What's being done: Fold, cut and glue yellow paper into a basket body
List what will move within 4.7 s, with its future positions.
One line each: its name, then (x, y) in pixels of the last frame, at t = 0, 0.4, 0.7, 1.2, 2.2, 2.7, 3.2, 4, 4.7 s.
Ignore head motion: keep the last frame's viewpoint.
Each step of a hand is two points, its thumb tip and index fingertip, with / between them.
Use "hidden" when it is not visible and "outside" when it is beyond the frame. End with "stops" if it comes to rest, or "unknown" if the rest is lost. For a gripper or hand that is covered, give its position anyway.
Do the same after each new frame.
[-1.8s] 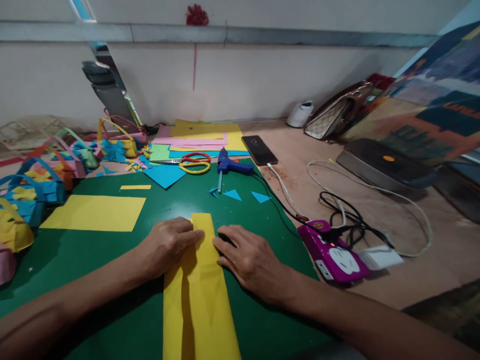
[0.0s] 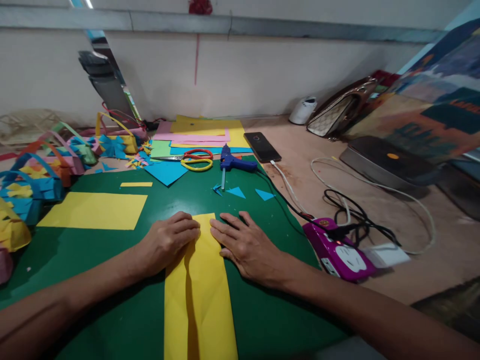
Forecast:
large creased yellow paper sheet: (199, 290) (198, 294) (197, 294) (198, 289) (198, 282) (198, 279) (197, 281) (197, 289) (199, 291)
right hand: (219, 248)/(209, 232) (229, 272)/(214, 255) (228, 258)/(217, 258) (220, 245)/(224, 257) (217, 243)/(221, 255) (218, 245)/(222, 254) (218, 245)/(222, 254) (215, 245)/(219, 252) (219, 242)/(219, 250)

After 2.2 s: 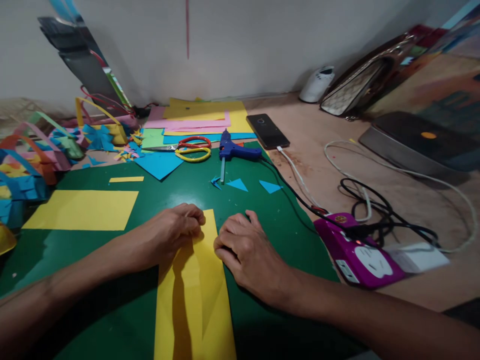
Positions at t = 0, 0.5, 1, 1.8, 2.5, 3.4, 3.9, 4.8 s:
large creased yellow paper sheet: (193, 288) (194, 285) (193, 286) (193, 294) (196, 296) (200, 296) (200, 295) (197, 292)
left hand: (195, 229)/(198, 243) (194, 231)/(197, 244) (194, 230)/(198, 244) (197, 237)/(198, 242) (200, 238)/(200, 241) (202, 239)/(203, 239) (197, 235)/(204, 233) (191, 219)/(200, 225)
right hand: (216, 243)/(221, 257) (217, 245)/(222, 255) (217, 245)/(221, 255) (214, 245)/(218, 253) (218, 241)/(218, 250) (220, 245)/(217, 257) (220, 241)/(219, 253) (226, 241)/(219, 252)

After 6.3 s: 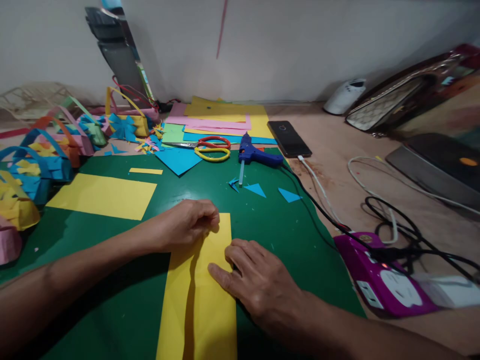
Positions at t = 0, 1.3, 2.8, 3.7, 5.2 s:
left hand: (205, 224)/(214, 230) (209, 239)/(213, 243) (200, 237)/(216, 236) (205, 239)/(208, 235) (208, 232)/(209, 240)
right hand: (226, 275)/(210, 266) (241, 254)/(222, 255) (221, 242)/(225, 236) (214, 227)/(216, 222) (228, 242)/(216, 238)

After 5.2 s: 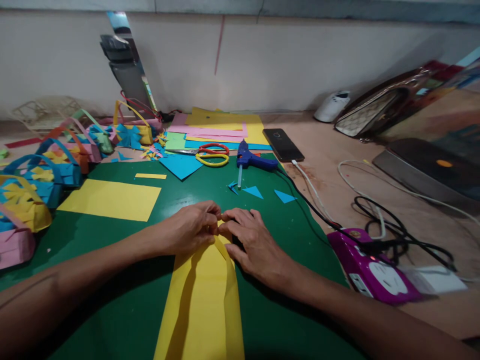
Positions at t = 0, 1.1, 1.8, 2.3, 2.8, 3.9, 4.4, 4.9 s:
right hand: (229, 241)/(218, 237) (225, 242)/(218, 236) (224, 241)/(219, 237) (226, 242)/(217, 235) (229, 236)/(217, 235) (222, 233)/(222, 234) (228, 237)/(222, 240) (228, 239)/(221, 238)

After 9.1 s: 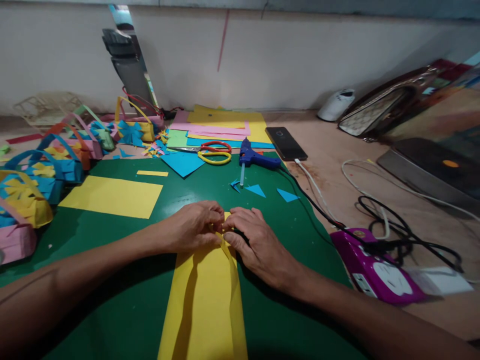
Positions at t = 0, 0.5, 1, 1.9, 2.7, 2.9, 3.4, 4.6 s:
large creased yellow paper sheet: (205, 290) (208, 289) (206, 286) (207, 279) (204, 279) (205, 278) (205, 276) (204, 281)
left hand: (217, 235)/(219, 236) (219, 223)/(221, 234) (208, 223)/(211, 230) (199, 232)/(209, 236) (195, 233)/(206, 243) (197, 233)/(207, 241) (195, 234)/(209, 245) (194, 242)/(209, 242)
right hand: (224, 230)/(222, 235) (229, 240)/(228, 251) (230, 239)/(224, 250) (231, 240)/(224, 250) (230, 242)/(216, 246) (231, 244)/(217, 246) (231, 249)/(220, 257) (218, 229)/(223, 235)

